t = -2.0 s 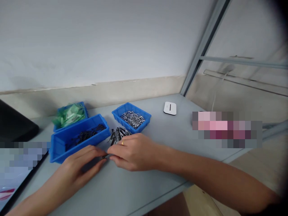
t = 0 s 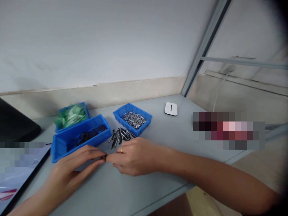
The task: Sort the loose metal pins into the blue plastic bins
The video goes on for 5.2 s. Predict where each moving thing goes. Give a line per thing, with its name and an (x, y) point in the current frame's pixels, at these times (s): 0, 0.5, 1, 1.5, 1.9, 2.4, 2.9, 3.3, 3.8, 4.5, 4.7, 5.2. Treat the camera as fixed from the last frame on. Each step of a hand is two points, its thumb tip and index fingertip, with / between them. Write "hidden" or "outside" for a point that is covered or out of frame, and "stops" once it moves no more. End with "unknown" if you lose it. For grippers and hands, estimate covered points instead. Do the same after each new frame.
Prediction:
thin dark metal pin: (104, 157) (103, 158) hidden hidden hidden hidden (96, 152) (102, 155) (108, 155) hidden hidden hidden
left hand: (99, 163)/(104, 158) (100, 163)/(104, 159) (105, 170)/(109, 171) (107, 175)/(111, 179) (106, 174)/(107, 178) (106, 174)/(106, 177) unknown
right hand: (114, 163)/(113, 161) (116, 163)/(114, 162) (116, 171)/(107, 171) (115, 175)/(110, 174) (112, 175)/(106, 173) (113, 175)/(107, 173) (113, 165)/(98, 158) (113, 160)/(100, 153) (113, 154)/(120, 155) (118, 154)/(122, 153) (123, 154)/(123, 153) (122, 151)/(122, 153)

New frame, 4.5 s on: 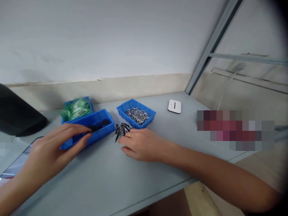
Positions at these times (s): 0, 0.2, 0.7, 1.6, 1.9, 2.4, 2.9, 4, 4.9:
left hand: (87, 138)/(89, 134) (80, 127)/(81, 125) (108, 154)/(113, 151) (110, 148)/(113, 145) (108, 148)/(112, 143) (109, 154)/(112, 152) (111, 150)/(113, 150) (109, 155)/(111, 159) (108, 151)/(109, 156)
right hand: (122, 147)/(125, 147) (126, 148)/(127, 147) (126, 146)/(126, 147) (119, 148)/(123, 146) (122, 148)/(124, 146) (121, 147)/(123, 149) (113, 154)/(120, 152) (115, 158)/(115, 155) (118, 157)/(110, 152)

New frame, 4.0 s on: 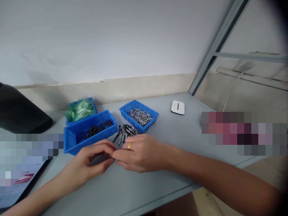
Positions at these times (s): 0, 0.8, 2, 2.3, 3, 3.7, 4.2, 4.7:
thin dark metal pin: hidden hidden (108, 150) (110, 150) (113, 151) (113, 165) (114, 162) (114, 158)
left hand: (111, 156)/(114, 161) (111, 153)/(111, 157) (110, 152)/(110, 157) (113, 161)/(117, 167) (110, 153)/(114, 154) (112, 163)/(114, 169) (112, 167)/(117, 173) unknown
right hand: (118, 160)/(118, 157) (121, 159)/(112, 154) (121, 163)/(114, 158) (123, 159)/(114, 160) (121, 154)/(123, 154) (122, 158)/(113, 159) (122, 161)/(119, 166) (119, 160)/(122, 160)

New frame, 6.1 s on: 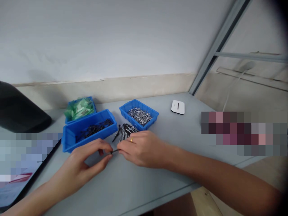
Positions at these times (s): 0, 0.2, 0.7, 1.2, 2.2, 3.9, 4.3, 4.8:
thin dark metal pin: hidden hidden hidden hidden hidden (111, 158) (114, 174) (114, 152)
left hand: (109, 154)/(111, 155) (106, 153)/(109, 152) (87, 133)/(89, 127) (112, 157)/(116, 156) (112, 156)/(115, 156) unknown
right hand: (120, 150)/(125, 152) (121, 150)/(125, 151) (128, 146)/(128, 146) (134, 144)/(130, 147) (133, 145)/(128, 151) (113, 165)/(117, 163) (118, 166)/(114, 165) (119, 151)/(122, 153)

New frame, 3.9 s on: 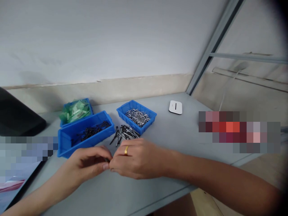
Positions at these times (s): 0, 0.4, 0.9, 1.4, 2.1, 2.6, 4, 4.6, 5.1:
thin dark metal pin: (108, 162) (111, 177) (112, 155) (107, 159) hidden hidden hidden (112, 161) (113, 160)
right hand: (110, 169)/(114, 167) (115, 169)/(112, 169) (116, 154)/(120, 155) (118, 163)/(118, 162) (116, 172)/(115, 172) (115, 170)/(116, 170) (114, 162)/(116, 161) (117, 158)/(120, 159) (116, 159)/(123, 159)

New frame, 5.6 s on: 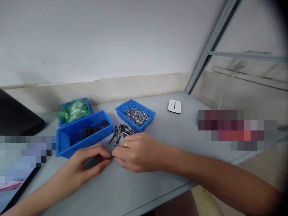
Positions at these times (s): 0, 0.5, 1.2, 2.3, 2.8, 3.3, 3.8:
thin dark metal pin: (112, 158) (110, 158) (106, 157) hidden (106, 164) (108, 160) (110, 157)
left hand: (109, 158)/(111, 163) (109, 160)/(110, 162) (105, 155)/(104, 160) (107, 169)/(110, 174) (108, 167)/(106, 169) (110, 171)/(107, 178) (105, 160)/(108, 161)
right hand: (114, 158)/(121, 157) (114, 157)/(122, 157) (110, 161)/(116, 157) (113, 166)/(115, 168) (111, 168)/(115, 166) (112, 171)/(108, 170) (115, 155)/(122, 156)

